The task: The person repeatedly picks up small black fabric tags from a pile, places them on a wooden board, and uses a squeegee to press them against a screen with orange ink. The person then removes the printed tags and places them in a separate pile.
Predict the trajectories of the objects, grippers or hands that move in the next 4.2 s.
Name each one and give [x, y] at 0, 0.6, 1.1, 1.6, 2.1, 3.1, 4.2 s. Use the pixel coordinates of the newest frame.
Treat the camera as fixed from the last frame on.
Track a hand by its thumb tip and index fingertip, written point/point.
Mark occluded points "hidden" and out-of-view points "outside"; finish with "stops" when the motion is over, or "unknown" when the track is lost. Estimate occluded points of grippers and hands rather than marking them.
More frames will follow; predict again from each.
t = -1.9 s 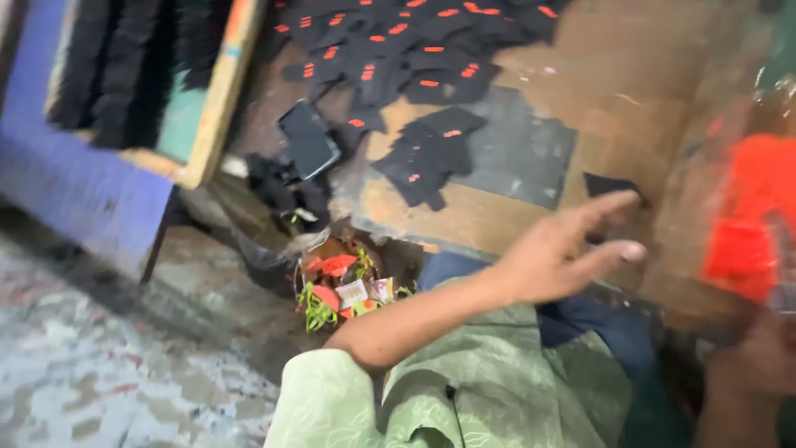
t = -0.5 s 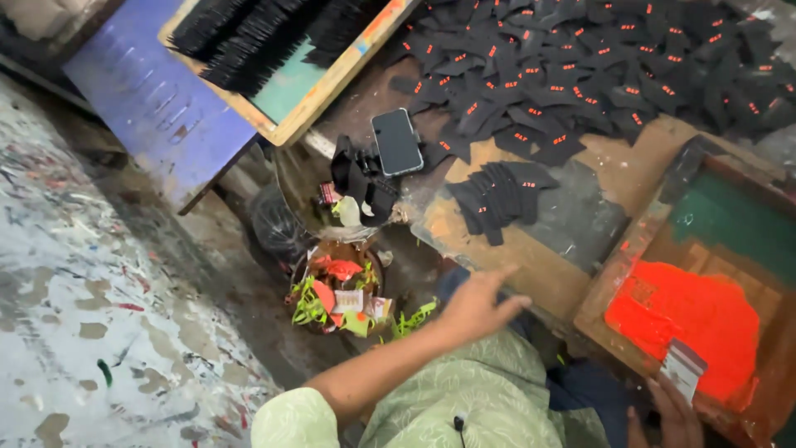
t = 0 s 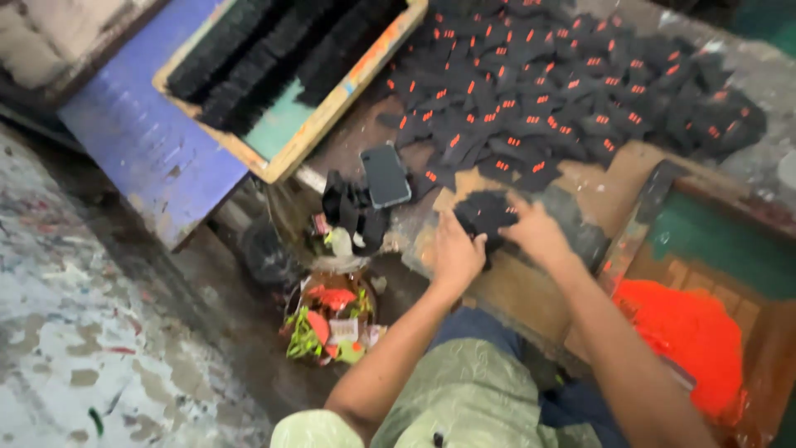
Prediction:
small stack of black fabric tags: [485, 215] [502, 220] [542, 227] [533, 244] [526, 254] [526, 275] [535, 280]
thick bunch of black fabric tags: hidden [322, 79] [322, 79] [322, 79] [322, 79] [344, 60] [327, 72]
left hand: [481, 235]/[442, 209] [500, 243]/[477, 207] [516, 240]/[516, 207] [518, 259]/[513, 232] [376, 100]/[327, 107] [359, 62]/[300, 76] [346, 77]/[300, 59]
right hand: [505, 240]/[507, 218] [505, 266]/[505, 229] [532, 246]/[572, 213] [520, 252]/[541, 226] [530, 249]/[554, 237] [532, 274]/[551, 268] [546, 277]/[562, 276]

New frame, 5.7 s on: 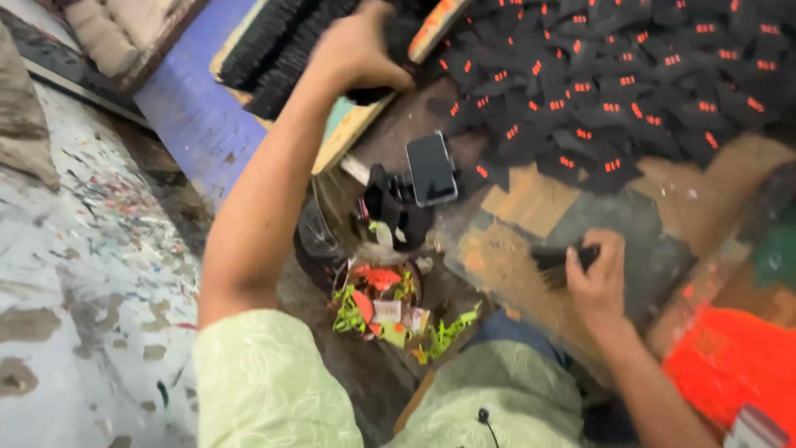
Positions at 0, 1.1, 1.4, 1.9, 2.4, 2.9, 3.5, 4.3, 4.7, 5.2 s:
small stack of black fabric tags: [562, 260] [534, 268] [533, 286] [553, 251] [551, 241] [545, 245] [549, 287] stops
thick bunch of black fabric tags: [383, 62] [564, 237] [553, 262] [527, 228] [538, 229] [495, 251] stops
left hand: [403, 84]/[383, 26] [538, 245]/[568, 196] [538, 264]/[551, 233] [506, 241]/[516, 190] [522, 251]/[545, 187] [493, 171]/[464, 118] outside/[332, 24] [383, 9]/[328, 4] [387, 25]/[336, 12] [386, 37]/[344, 13]
right hand: [573, 252]/[591, 241] [554, 262]/[578, 226] [553, 265]/[566, 234] [552, 275]/[572, 232] [538, 254]/[564, 205] [546, 262]/[570, 217] [601, 365]/[637, 337] [602, 372]/[628, 346] [613, 373]/[637, 348] [638, 373]/[659, 347]

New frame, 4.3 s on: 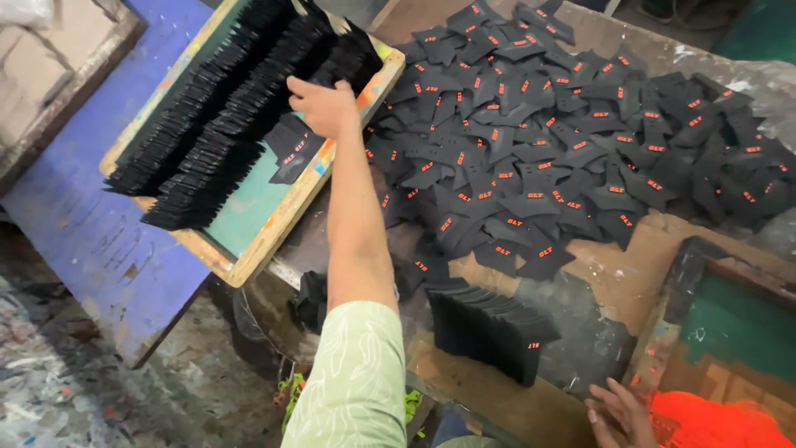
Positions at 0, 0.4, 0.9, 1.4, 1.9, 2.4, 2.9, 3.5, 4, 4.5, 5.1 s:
wooden printing screen with orange ink: [721, 355] [721, 355] [721, 355] [721, 355] [721, 355] [721, 355] [721, 355] [721, 355] [721, 355] [721, 355] outside
small stack of black fabric tags: [522, 345] [522, 345] [522, 345] [522, 345] [522, 345] [522, 345] [543, 327] [561, 333] [547, 325] hidden hidden
thick bunch of black fabric tags: [473, 326] [473, 326] [473, 326] [473, 326] [473, 326] [473, 326] [507, 326] [534, 320] [504, 300] [465, 276] [465, 276]
bunch of black fabric tags: [326, 82] [328, 93] [329, 98] [623, 327] [613, 338] [585, 328] [583, 335] [586, 338] [575, 325] [527, 295] [527, 295]
left hand: [339, 82]/[283, 80] [344, 96]/[292, 87] [345, 109]/[302, 88] [596, 368]/[613, 303] [609, 392]/[602, 374] [528, 336]/[584, 304] [496, 334]/[453, 259] [571, 369]/[514, 297] [536, 325]/[483, 277] [628, 387]/[641, 343] [623, 431]/[605, 392]
right hand: [596, 415]/[615, 384] [605, 413]/[622, 383] [634, 415]/[647, 384] [594, 396]/[663, 345] [574, 378]/[634, 332] [592, 375]/[621, 312] [590, 376]/[617, 315] [621, 380]/[614, 324] [598, 363]/[637, 315] outside outside

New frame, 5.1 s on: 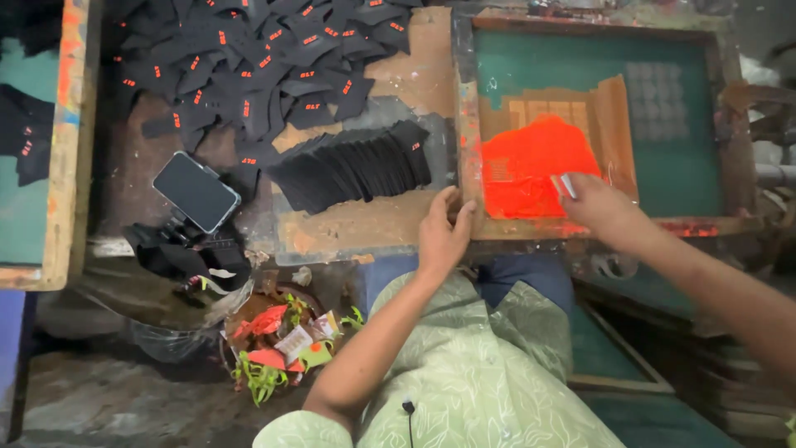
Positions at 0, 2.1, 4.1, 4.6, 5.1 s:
black fabric tag: [414, 144] [512, 157] [512, 125] hidden hidden
black fabric tag: hidden [453, 120] hidden [481, 144] [525, 147]
left hand: [471, 205]/[450, 188] [534, 236]/[524, 186] [497, 101]/[484, 98] [512, 211]/[481, 164] [545, 228]/[530, 174]

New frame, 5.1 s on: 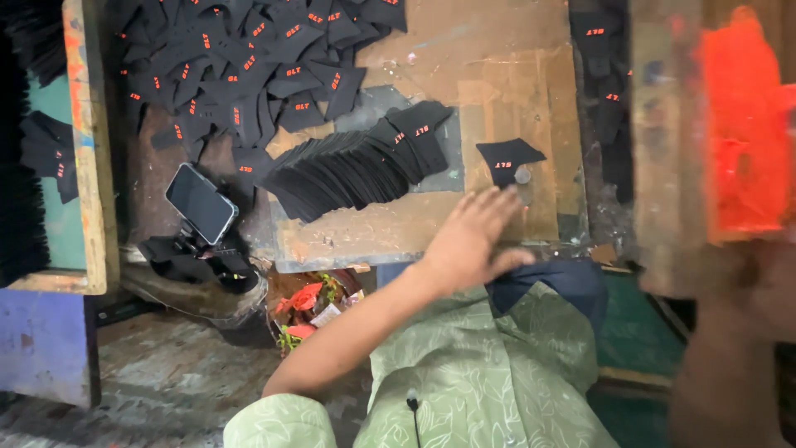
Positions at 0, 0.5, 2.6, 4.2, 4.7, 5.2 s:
wooden printing screen with orange ink: hidden [617, 115] [709, 131] hidden hidden [720, 140]
black fabric tag: [423, 128] [423, 128] [423, 128] [502, 170] hidden hidden
black fabric tag: hidden hidden [418, 126] [418, 126] [431, 133] [505, 155]
left hand: [528, 259]/[515, 192] [467, 205]/[440, 179] [528, 257]/[515, 188] [482, 150]/[471, 146] [465, 200]/[426, 151] [530, 256]/[515, 194]

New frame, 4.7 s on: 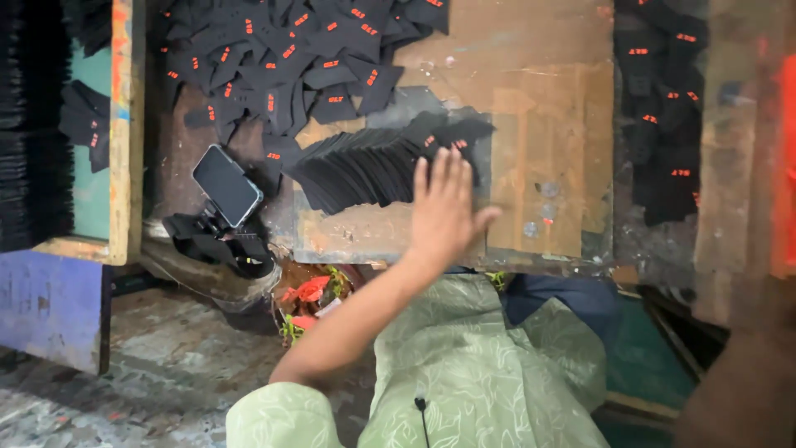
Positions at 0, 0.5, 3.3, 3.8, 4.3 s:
wooden printing screen with orange ink: hidden [778, 168] hidden hidden [750, 157]
black fabric tag: [465, 137] [540, 165] hidden hidden hidden
black fabric tag: hidden hidden [485, 132] [550, 153] [551, 165]
left hand: [495, 208]/[461, 155] [559, 271]/[550, 206] [540, 222]/[507, 162] [572, 240]/[540, 180] [550, 224]/[535, 166]

